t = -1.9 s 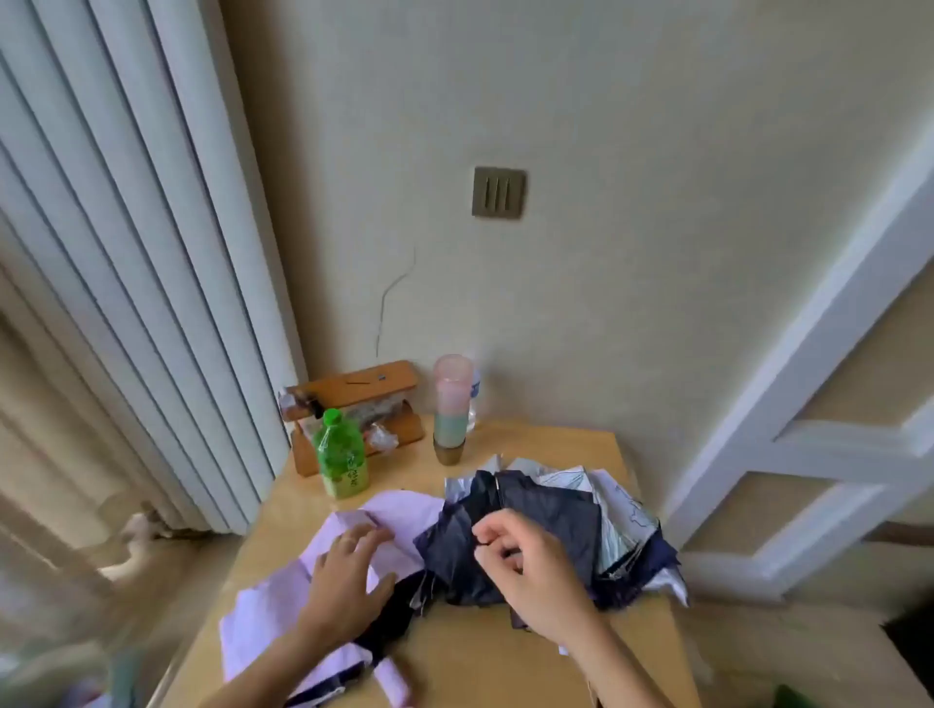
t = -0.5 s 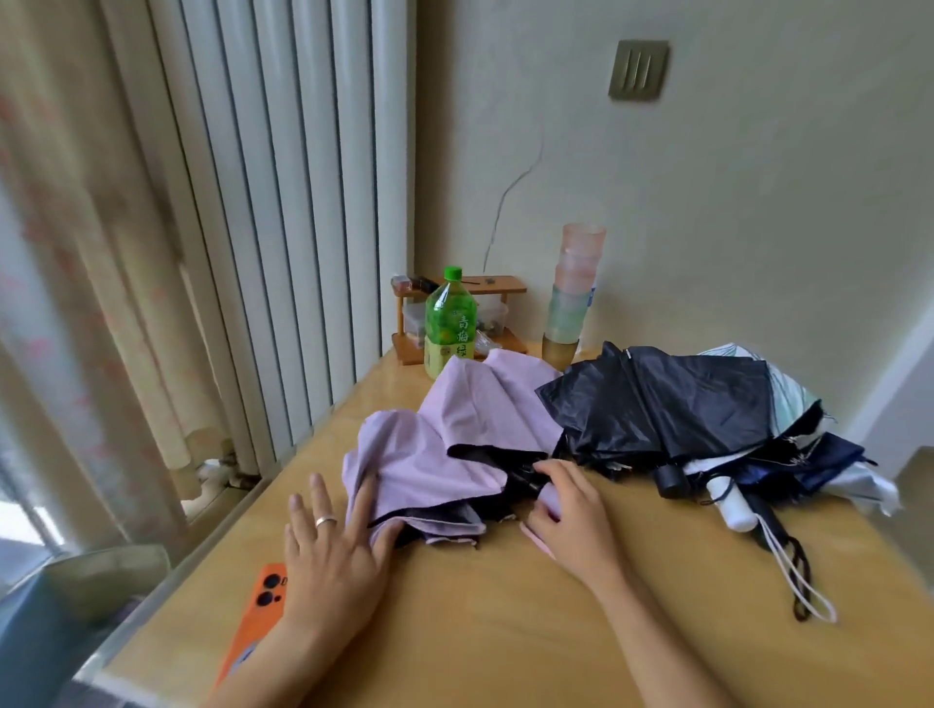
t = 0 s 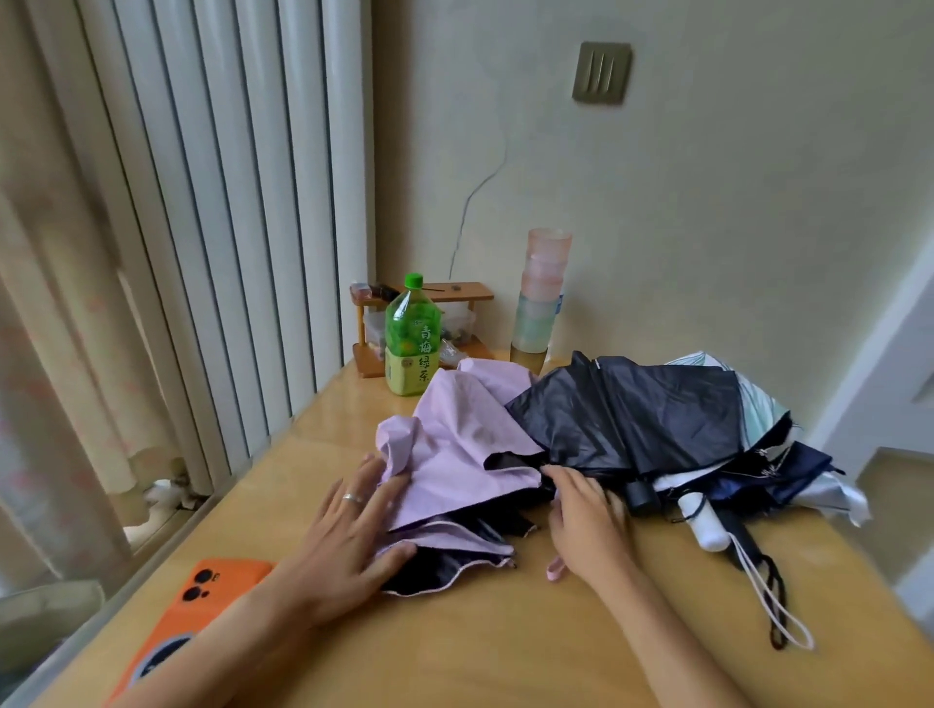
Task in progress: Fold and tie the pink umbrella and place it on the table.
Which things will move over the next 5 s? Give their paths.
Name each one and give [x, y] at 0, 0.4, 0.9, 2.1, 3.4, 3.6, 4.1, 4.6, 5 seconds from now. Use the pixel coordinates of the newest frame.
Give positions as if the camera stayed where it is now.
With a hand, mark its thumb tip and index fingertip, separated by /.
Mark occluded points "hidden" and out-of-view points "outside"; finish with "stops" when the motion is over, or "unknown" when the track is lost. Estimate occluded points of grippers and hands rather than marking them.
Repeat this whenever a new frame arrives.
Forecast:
pink folding umbrella: [460, 467] [478, 452] [471, 463] [475, 458] [467, 460] [468, 448] [465, 452] [464, 464] [464, 456]
left hand: [409, 537]/[405, 468] [480, 488]/[480, 479] [415, 495]/[408, 445] [366, 459]/[404, 496] [393, 508]/[390, 514] [379, 505]/[379, 499] [398, 499]/[392, 522] [384, 532]/[385, 555] [388, 497]/[406, 504]
right hand: [559, 500]/[545, 462] [559, 516]/[555, 453] [571, 503]/[561, 489] [482, 551]/[479, 553] [434, 587]/[443, 534] [463, 528]/[464, 534] [474, 542]/[461, 541] [460, 594]/[465, 588] [421, 576]/[436, 490]

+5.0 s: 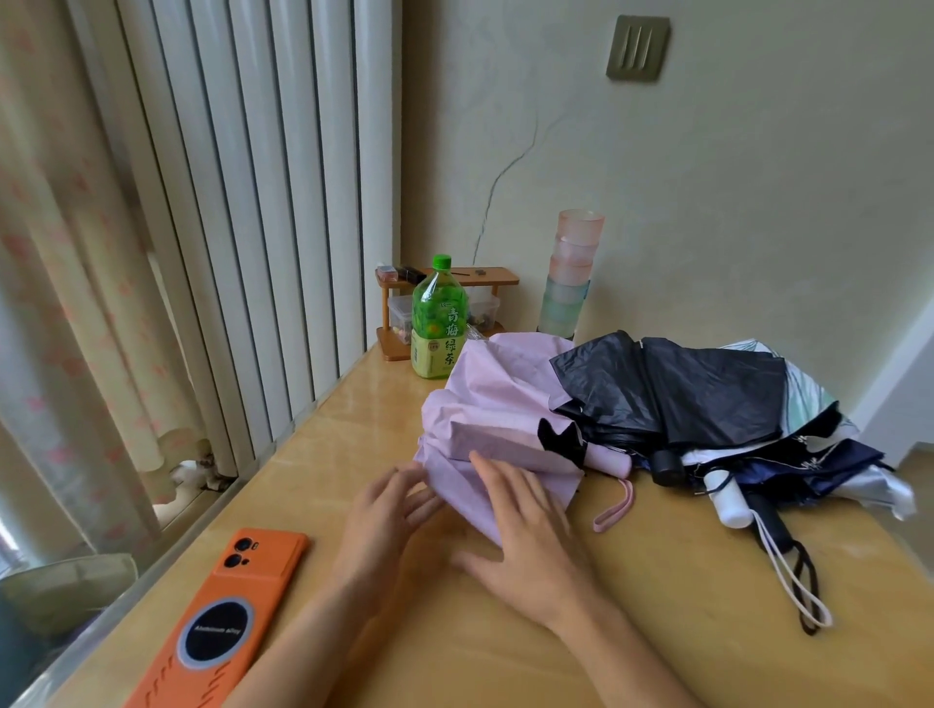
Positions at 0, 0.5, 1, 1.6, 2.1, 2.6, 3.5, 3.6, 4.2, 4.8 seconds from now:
pink folding umbrella: [499, 434] [504, 414] [499, 424] [504, 427] [511, 447] [501, 468] [497, 485] [497, 488] [501, 481] [496, 477]
left hand: [422, 473]/[440, 480] [418, 481]/[451, 466] [410, 443]/[454, 476] [423, 370]/[441, 375] [413, 468]/[416, 480] [399, 514]/[397, 515] [387, 550]/[371, 551] [397, 549]/[372, 511] [376, 530]/[398, 516] [394, 512]/[388, 509]
right hand: [454, 552]/[469, 468] [491, 444]/[522, 420] [493, 451]/[512, 425] [497, 497]/[521, 472] [518, 546]/[511, 531] [500, 588]/[508, 582] [556, 545]/[564, 562] [563, 543]/[580, 537] [504, 583]/[518, 596] [445, 473]/[427, 454]

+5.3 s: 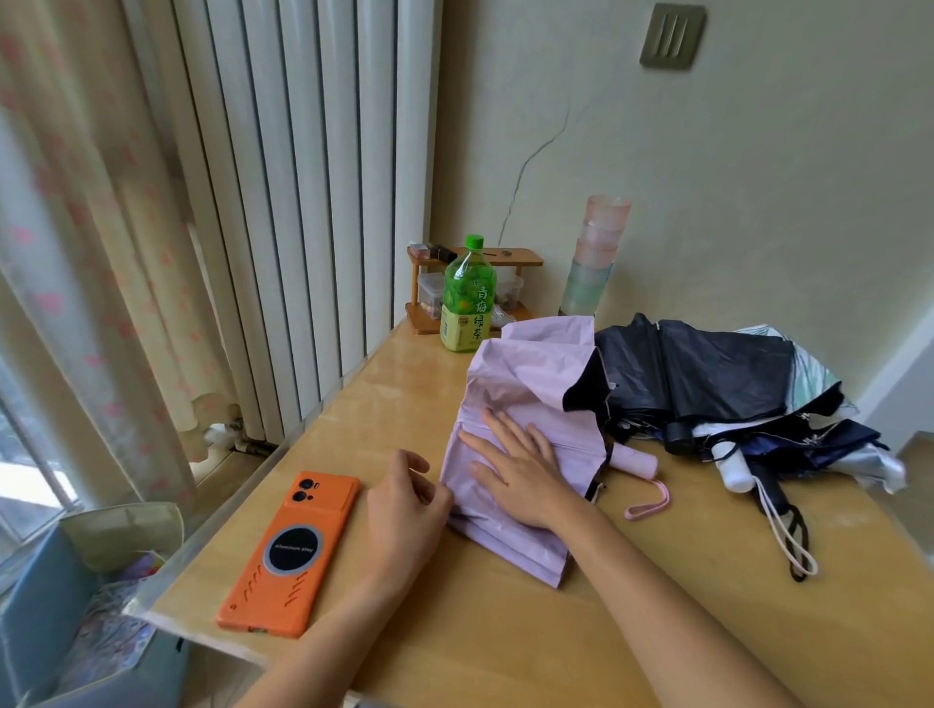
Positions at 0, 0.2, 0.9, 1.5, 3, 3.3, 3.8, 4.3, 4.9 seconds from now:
left hand: [438, 488]/[427, 472] [433, 486]/[427, 474] [426, 477]/[418, 464] [492, 485]/[489, 443] [442, 464]/[449, 479] [440, 453]/[436, 481] [431, 468]/[432, 483] [530, 440]/[534, 400] [535, 490]/[529, 432]
right hand: [473, 458]/[460, 426] [472, 463]/[463, 427] [519, 544]/[514, 541] [496, 511]/[502, 456] [559, 478]/[575, 504] [549, 490]/[562, 518] [541, 528]/[578, 543] [549, 459]/[553, 447] [589, 405]/[589, 379]

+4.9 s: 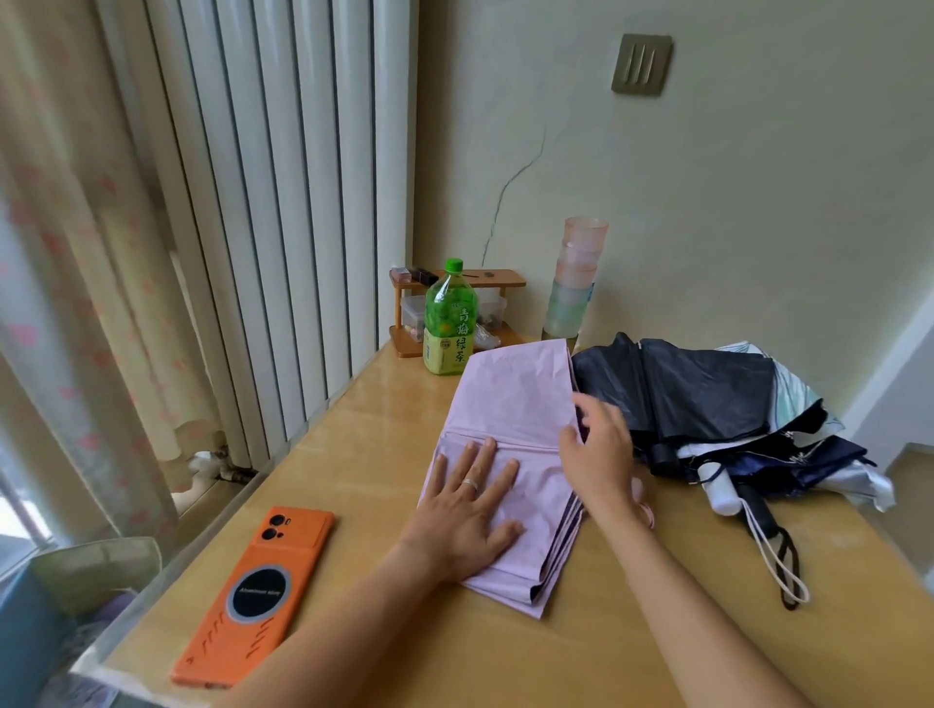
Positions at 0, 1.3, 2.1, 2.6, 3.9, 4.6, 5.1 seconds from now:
pink folding umbrella: [511, 467] [506, 474] [512, 433] [511, 435] [504, 471] [514, 474] [516, 473]
left hand: [516, 519]/[510, 459] [453, 378]/[468, 375] [470, 338]/[476, 348] [478, 344]/[483, 350] [479, 421]/[487, 433] [514, 510]/[482, 469] [527, 519]/[492, 441]
right hand: [570, 430]/[569, 402] [563, 393]/[564, 405] [569, 325]/[564, 346] [569, 330]/[567, 341] [510, 507]/[518, 504] [521, 503]/[517, 515] [547, 380]/[549, 395]

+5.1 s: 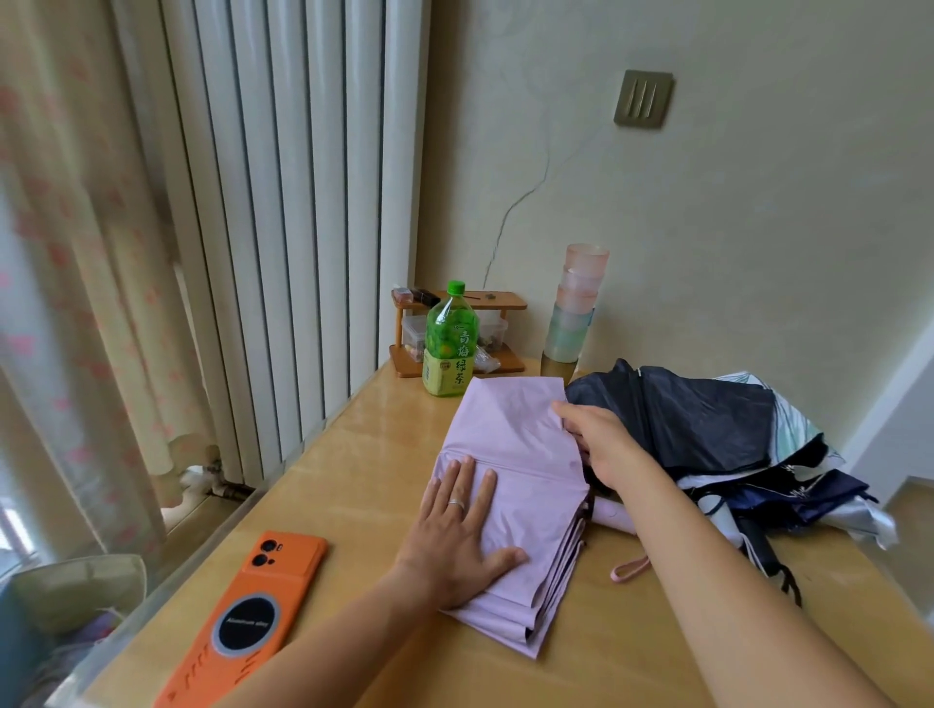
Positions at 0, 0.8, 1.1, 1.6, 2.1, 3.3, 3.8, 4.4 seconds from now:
left hand: [525, 549]/[490, 466] [439, 423]/[440, 411] [461, 403]/[459, 426] [463, 400]/[452, 415] [460, 390]/[451, 381] [454, 396]/[452, 392] [454, 446]/[469, 440] [522, 551]/[512, 472]
right hand: [547, 406]/[548, 420] [531, 480]/[549, 501] [538, 466]/[578, 505] [557, 426]/[565, 440] [565, 389]/[567, 407] [550, 395]/[546, 389] [518, 555]/[506, 556] [506, 562]/[506, 566]

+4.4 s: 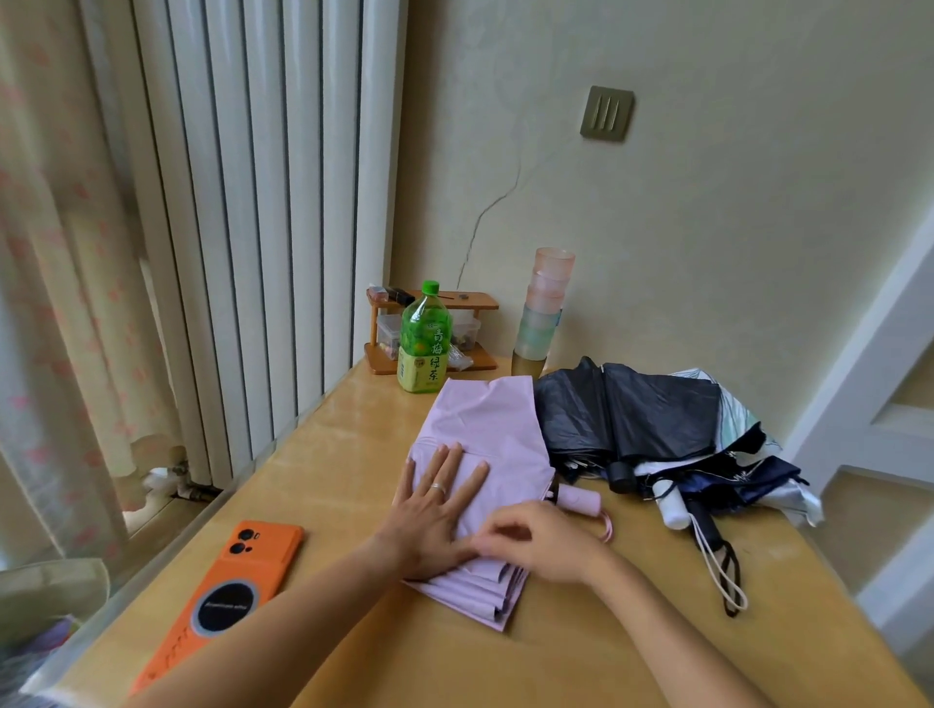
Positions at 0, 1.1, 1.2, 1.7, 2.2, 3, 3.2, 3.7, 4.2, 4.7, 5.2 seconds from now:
pink folding umbrella: [482, 489] [476, 495] [468, 501] [463, 506] [465, 504] [460, 506] [462, 506] [470, 508] [474, 503] [475, 508] [474, 492]
left hand: [492, 533]/[483, 461] [474, 491]/[455, 447] [438, 459]/[418, 425] [438, 408]/[434, 409] [432, 419]/[429, 410] [428, 426]/[416, 431] [420, 436]/[409, 437] [438, 462]/[441, 425] [491, 520]/[486, 459] [503, 541]/[486, 460] [504, 541]/[485, 459]
right hand: [476, 543]/[477, 547] [503, 434]/[514, 442] [501, 464]/[518, 469] [515, 463]/[522, 476] [537, 445]/[539, 459] [518, 490]/[516, 499] [513, 503]/[515, 511] [497, 566]/[498, 571] [498, 514]/[499, 526] [479, 421]/[507, 434] [517, 385]/[527, 397]

